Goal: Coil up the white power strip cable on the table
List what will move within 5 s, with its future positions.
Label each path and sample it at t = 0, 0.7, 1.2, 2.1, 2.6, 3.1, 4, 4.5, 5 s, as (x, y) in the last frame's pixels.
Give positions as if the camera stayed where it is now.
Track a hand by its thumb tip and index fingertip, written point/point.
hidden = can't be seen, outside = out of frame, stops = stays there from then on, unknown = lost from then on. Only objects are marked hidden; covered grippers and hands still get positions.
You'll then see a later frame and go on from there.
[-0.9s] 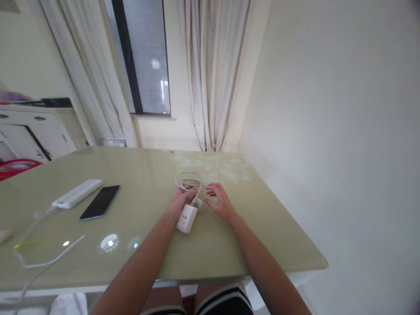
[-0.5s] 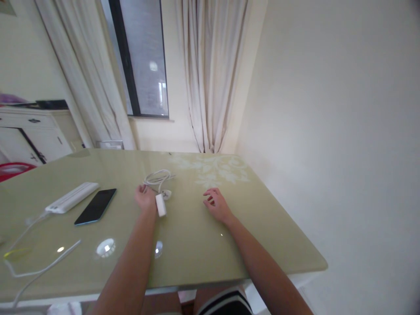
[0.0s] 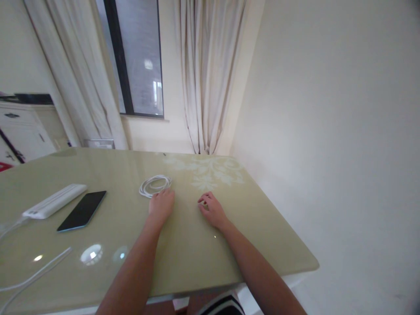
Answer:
white power strip with cable: (155, 189) (155, 189) (155, 189) (186, 196) (199, 192) (203, 195) (205, 193) (202, 194) (197, 194)
left hand: (171, 200)/(175, 199) (203, 206)/(209, 198) (170, 196)/(172, 184) (185, 195)/(188, 191) (173, 187)/(175, 182) (183, 185)/(188, 185) (195, 195)/(189, 193) (197, 200)/(193, 198) (188, 197)/(187, 193)
right hand: (200, 205)/(198, 203) (203, 207)/(199, 205) (201, 205)/(197, 204) (206, 199)/(211, 180) (213, 187)/(212, 196) (214, 190)/(212, 195) (218, 187)/(217, 192) (214, 189)/(211, 187) (207, 189)/(208, 194)

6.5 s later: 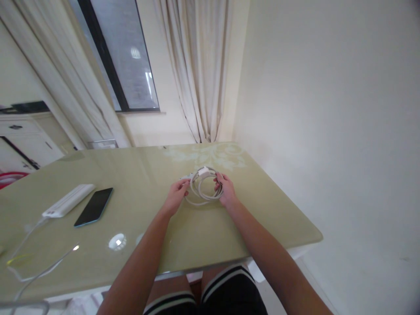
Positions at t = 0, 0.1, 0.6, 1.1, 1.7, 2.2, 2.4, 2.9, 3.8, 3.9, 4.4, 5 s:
left hand: (192, 182)/(193, 183) (193, 181)/(193, 184) (197, 192)/(196, 198) (204, 204)/(204, 210) (191, 180)/(194, 187) (191, 184)/(192, 181) (194, 188)/(194, 180) (196, 189)/(194, 186) (198, 191)/(201, 188) (199, 191)/(200, 188) (199, 193)/(202, 193) (196, 189)/(196, 185)
right hand: (216, 171)/(217, 175) (219, 170)/(219, 174) (220, 170)/(221, 174) (221, 170)/(219, 174) (225, 166)/(224, 172) (218, 170)/(217, 178) (217, 170)/(217, 181) (217, 171)/(215, 183) (211, 175)/(211, 177) stops

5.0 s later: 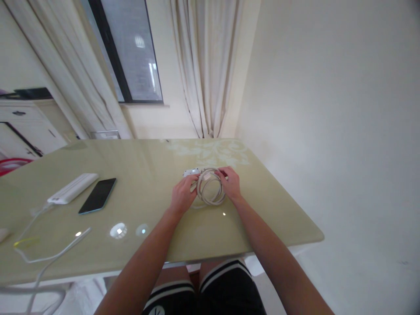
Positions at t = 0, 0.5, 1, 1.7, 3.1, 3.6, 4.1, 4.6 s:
white power strip with cable: (207, 186) (205, 186) (207, 188) (208, 187) (205, 185) (206, 178) (199, 169) (202, 171)
left hand: (199, 184)/(199, 180) (196, 184)/(197, 179) (199, 182)/(198, 181) (202, 185)/(202, 183) (172, 174)/(164, 170) (205, 189)/(202, 178) (188, 177)/(188, 176) (193, 182)/(193, 169)
right hand: (217, 171)/(216, 172) (215, 172)/(214, 172) (212, 173)/(214, 174) (215, 175)/(214, 175) (220, 174)/(223, 170) (221, 173)/(225, 170) (211, 172)/(212, 165) (205, 180)/(202, 170)

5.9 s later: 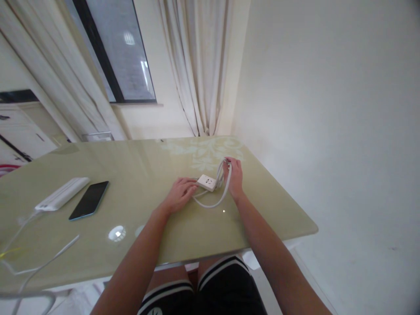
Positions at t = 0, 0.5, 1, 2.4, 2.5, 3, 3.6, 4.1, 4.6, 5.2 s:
white power strip with cable: (211, 184) (205, 179) (202, 180) (189, 188) (189, 189) (192, 185) (192, 183) (199, 181) stops
left hand: (195, 188)/(198, 187) (153, 171)/(163, 178) (154, 174)/(153, 176) (196, 178)/(196, 189) (195, 177)/(194, 190) (178, 176)/(182, 185) (196, 180)/(197, 189) (186, 171)/(190, 183) (181, 170)/(182, 178) (179, 172)/(173, 172)
right hand: (225, 163)/(224, 158) (215, 169)/(220, 162) (218, 164)/(218, 168) (197, 184)/(192, 178) (197, 184)/(192, 179) (207, 174)/(204, 167) (200, 179)/(193, 170) (232, 162)/(228, 161) (234, 159)/(233, 163) (239, 160)/(239, 164)

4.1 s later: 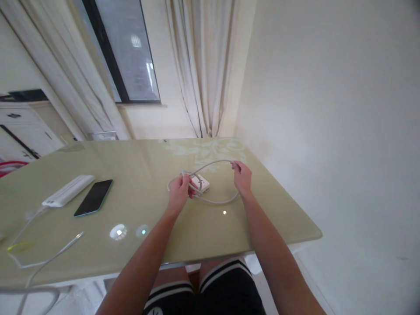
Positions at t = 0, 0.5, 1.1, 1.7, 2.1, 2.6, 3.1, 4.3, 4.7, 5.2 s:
left hand: (189, 173)/(192, 185) (184, 171)/(185, 180) (181, 173)/(176, 173) (177, 179)/(174, 175) (172, 179)/(169, 173) (170, 174)/(170, 171) (161, 170)/(155, 167) (186, 176)/(181, 175) (184, 175)/(183, 174) (188, 186)/(190, 184)
right hand: (235, 164)/(230, 164) (237, 162)/(236, 165) (242, 163)/(242, 167) (243, 171)/(244, 168) (224, 167)/(222, 166) (211, 177)/(207, 170) (225, 172)/(226, 170) (204, 178)/(206, 171) (205, 177)/(207, 171) (206, 175)/(209, 172)

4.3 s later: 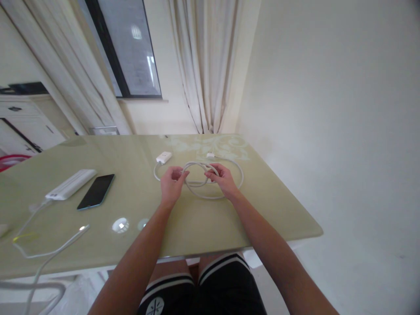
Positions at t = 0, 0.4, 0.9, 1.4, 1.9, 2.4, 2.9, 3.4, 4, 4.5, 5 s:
white power strip with cable: (200, 175) (200, 175) (201, 175) (197, 174) (198, 180) (189, 179) (189, 176) (189, 178) (191, 177) (192, 178) (194, 179)
left hand: (187, 171)/(182, 170) (185, 171)/(184, 170) (190, 181)/(191, 180) (179, 176)/(174, 163) (192, 180)/(195, 170) (168, 166)/(167, 170) (116, 167)/(120, 175) (177, 170)/(176, 161) (186, 173)/(189, 170) (168, 171)/(172, 168) (184, 174)/(187, 167)
right hand: (206, 174)/(207, 167) (207, 173)/(209, 167) (207, 171)/(210, 168) (205, 172)/(205, 174) (200, 179)/(193, 179) (190, 178)/(187, 177) (212, 165)/(211, 166) (214, 168)/(213, 171) (206, 172)/(198, 165) (196, 181)/(200, 180) (200, 177)/(203, 174)

